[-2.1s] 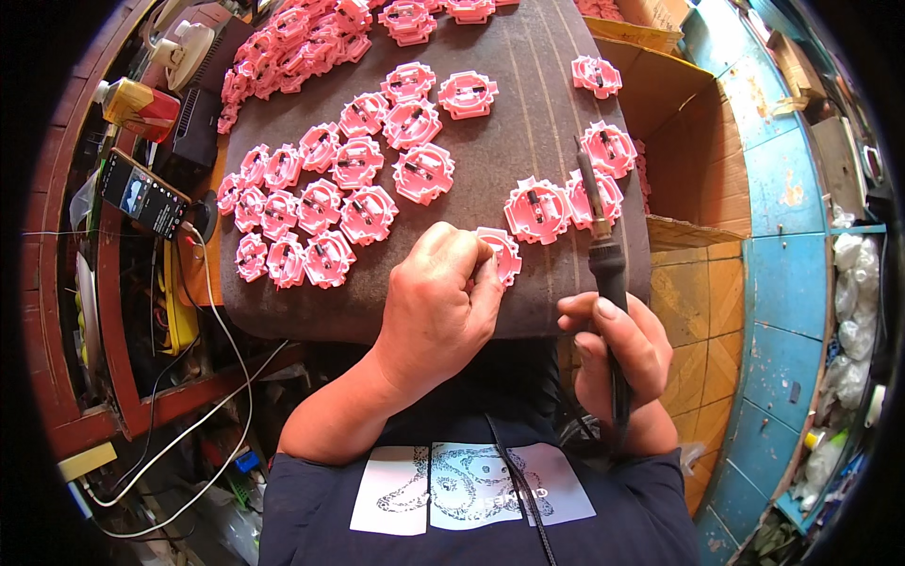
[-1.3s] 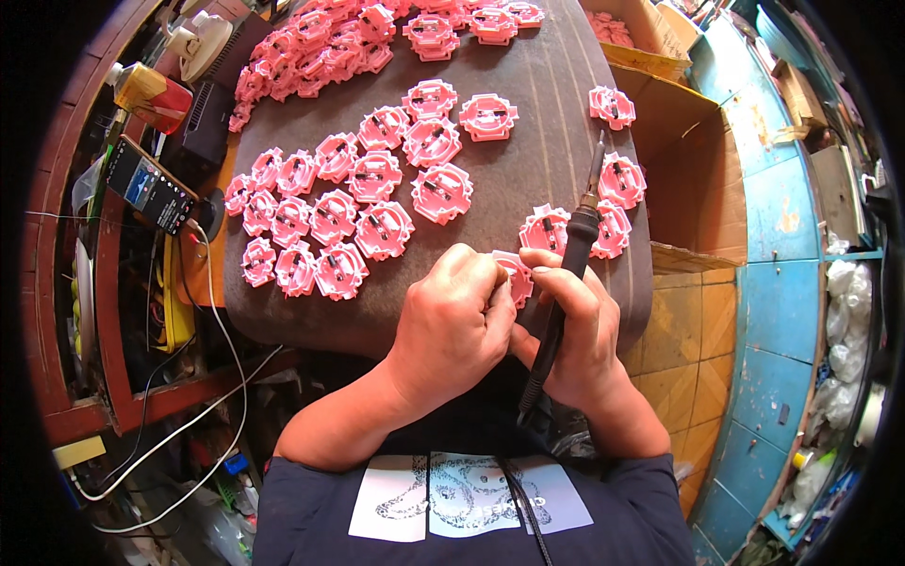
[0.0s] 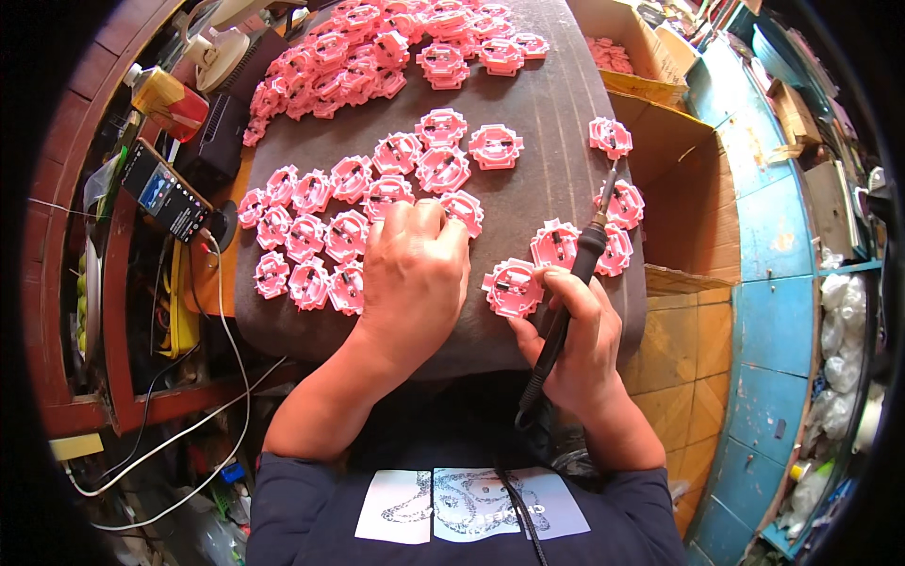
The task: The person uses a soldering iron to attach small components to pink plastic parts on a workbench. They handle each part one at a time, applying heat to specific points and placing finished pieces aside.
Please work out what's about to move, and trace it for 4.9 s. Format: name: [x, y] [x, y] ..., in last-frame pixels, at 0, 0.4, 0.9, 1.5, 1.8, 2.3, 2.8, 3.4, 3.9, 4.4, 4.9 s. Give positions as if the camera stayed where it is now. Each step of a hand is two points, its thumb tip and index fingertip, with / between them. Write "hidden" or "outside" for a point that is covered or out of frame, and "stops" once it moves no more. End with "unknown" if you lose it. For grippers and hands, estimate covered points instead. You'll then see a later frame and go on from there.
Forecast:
black soldering iron: [590, 243] [681, 201] [582, 256] [584, 251] [596, 288] [586, 288] [598, 288] [586, 343] [575, 363] [573, 369] [569, 371]
pink plastic part: [457, 215] [498, 274] [511, 284] stops
left hand: [456, 251]/[455, 232] [488, 311]/[497, 288] [492, 320]/[508, 290] [516, 318]/[524, 298] [516, 314]/[521, 298] [515, 312]/[517, 299] [511, 306]/[516, 295] [505, 303]/[510, 297] stops
right hand: [516, 314]/[550, 271] [606, 253]/[637, 210] [516, 317]/[537, 297] [530, 317]/[549, 294] [527, 333]/[546, 324] [523, 335]/[540, 326] [529, 345]/[550, 329] [569, 403]/[598, 360] [567, 414]/[588, 378] [566, 421]/[584, 385] [564, 416]/[580, 385]

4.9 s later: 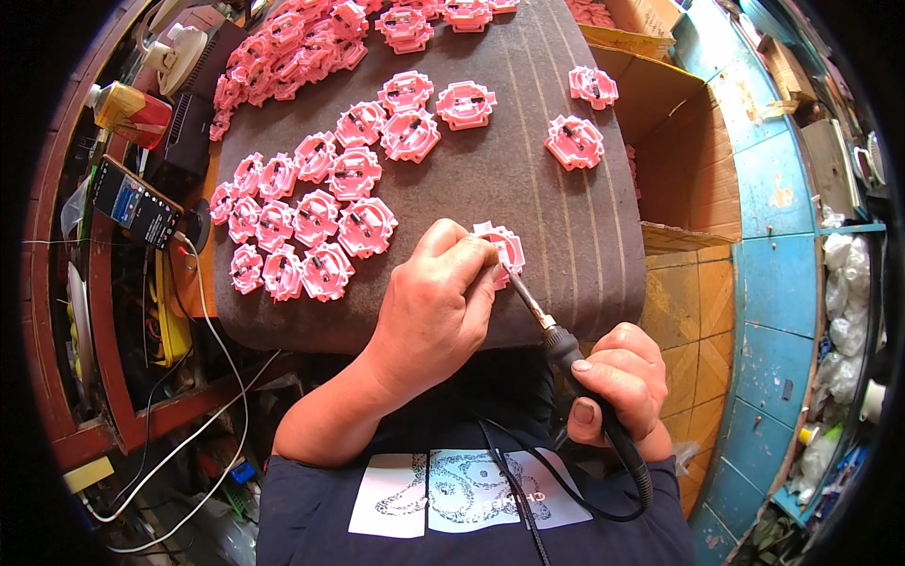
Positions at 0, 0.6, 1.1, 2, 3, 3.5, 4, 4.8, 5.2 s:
black soldering iron: [561, 347] [558, 335] [561, 335] [570, 335] [582, 323] [588, 316] [571, 326] [593, 316] [595, 313]
right hand: [559, 396]/[575, 363] [563, 375]/[577, 350] [565, 379]/[582, 347] [569, 382]/[587, 352] unknown

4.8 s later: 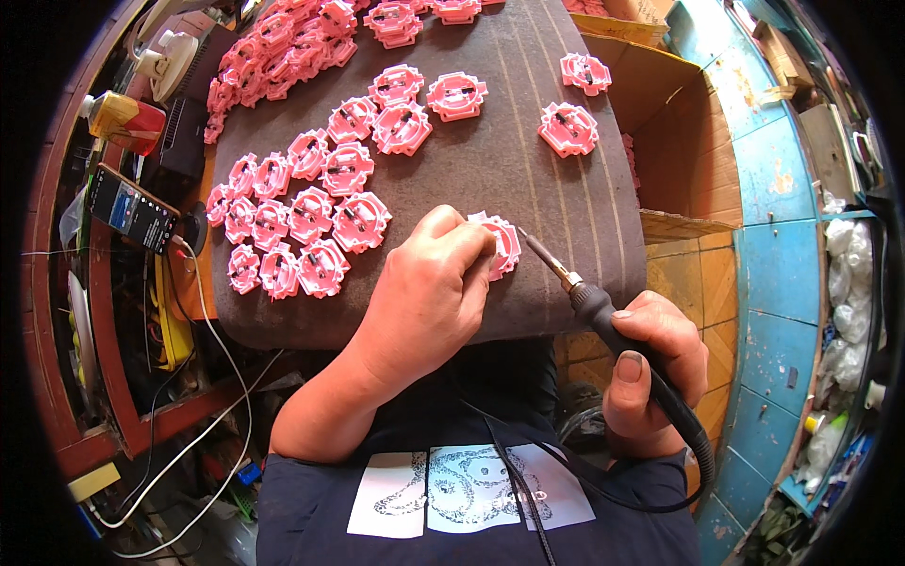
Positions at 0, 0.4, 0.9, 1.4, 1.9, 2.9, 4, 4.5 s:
black soldering iron: [593, 304] [594, 301] [595, 302] [625, 227] [592, 197] [580, 181] [543, 218] [561, 200]
pink plastic part: [491, 245] [490, 244] [490, 245] [490, 246] [491, 245] [490, 239] [531, 170] [531, 170]
pink plastic part: [361, 222] [361, 222] [361, 222] [361, 222] [361, 222] [361, 222] [440, 252] [438, 254]
left hand: [483, 260]/[486, 255] [483, 259]/[485, 254] [481, 260]/[485, 254] [483, 260]/[487, 253] [488, 259]/[492, 251] [453, 280]/[454, 249] [454, 296]/[462, 260] [463, 280]/[465, 262]
right hand: [604, 357]/[619, 314] [611, 367]/[616, 320] [610, 369]/[618, 320] [571, 298]/[578, 271] [499, 289]/[528, 236] [494, 267]/[523, 212] [476, 294]/[469, 269] [488, 278]/[496, 251]

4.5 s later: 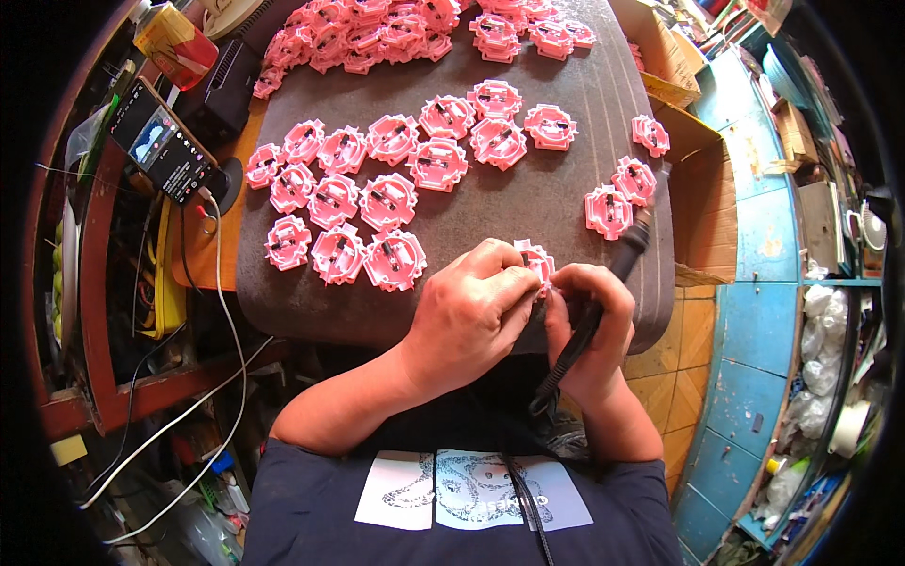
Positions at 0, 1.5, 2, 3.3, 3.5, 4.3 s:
black soldering iron: [632, 242] [578, 364] [578, 363] [615, 275] [595, 238] [586, 230]
right hand: [549, 297]/[576, 274] [579, 400]/[591, 381] [576, 400]/[593, 379] [571, 330]/[586, 307] [535, 311]/[565, 267] [524, 307]/[555, 256]

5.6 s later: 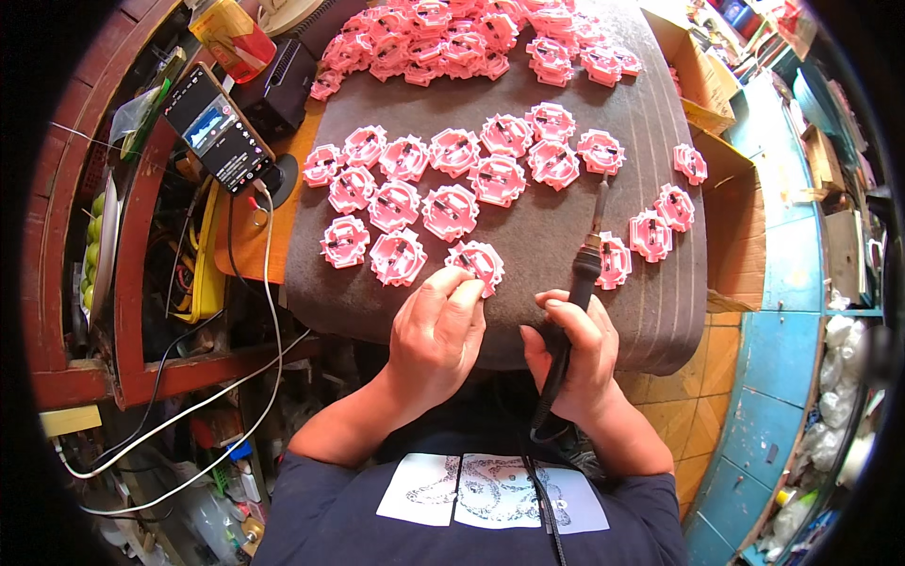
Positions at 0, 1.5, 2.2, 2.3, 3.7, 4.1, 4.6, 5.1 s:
black soldering iron: [585, 269] [585, 289] [591, 335] [592, 359] [582, 374] [620, 346] [585, 257] [555, 235]
pink plastic part: [474, 267] [522, 289] stops
left hand: [473, 299]/[480, 281] [523, 315]/[527, 304] [519, 313]/[523, 303] [517, 313]/[523, 304] [516, 314]/[521, 306] [517, 313]/[521, 305] [520, 317]/[522, 306] [517, 321]/[521, 306]
right hand: [527, 331]/[550, 301] [530, 341]/[542, 325] [573, 429]/[611, 356] [582, 436]/[609, 380] [592, 418]/[607, 386] [603, 428]/[640, 371] [534, 335]/[550, 292] [534, 320]/[523, 270]

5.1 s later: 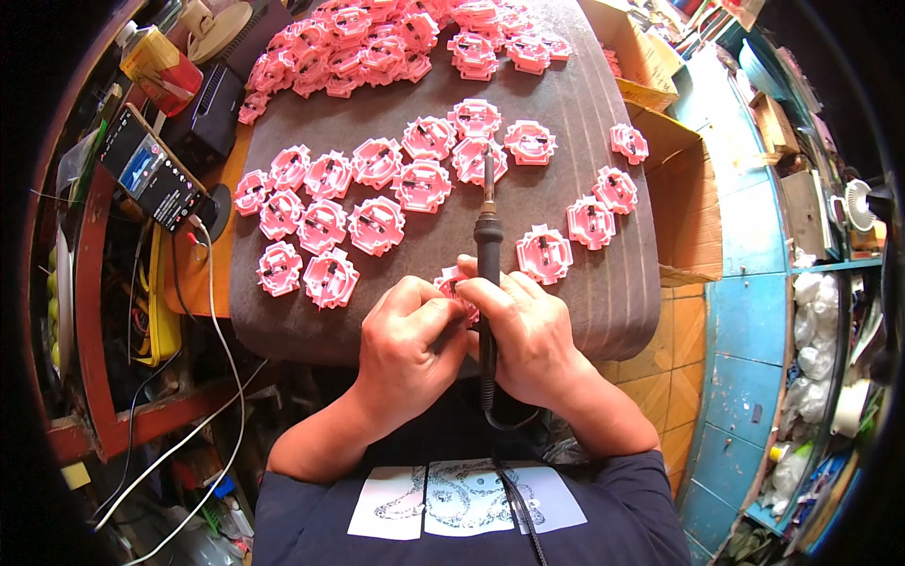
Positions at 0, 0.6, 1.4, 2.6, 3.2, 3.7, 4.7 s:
black soldering iron: [488, 235] [489, 237] [687, 142] [586, 254] [582, 243] [606, 256] [619, 302]
pink plastic part: [457, 294] [460, 289] [653, 171] hidden hidden hidden hidden
pink plastic part: [529, 141] [529, 141] [548, 160] [521, 279] stops
left hand: [461, 327]/[462, 312] [466, 322]/[467, 308] [539, 180]/[541, 163] [496, 309]/[522, 277] [516, 321]/[530, 295] [516, 312]/[524, 296] [513, 311]/[520, 298]
right hand: [479, 324]/[456, 276] [481, 321]/[461, 276] [639, 192]/[665, 146] [525, 314]/[548, 298] [532, 315]/[556, 294] [533, 316]/[563, 304] [598, 403]/[635, 339]

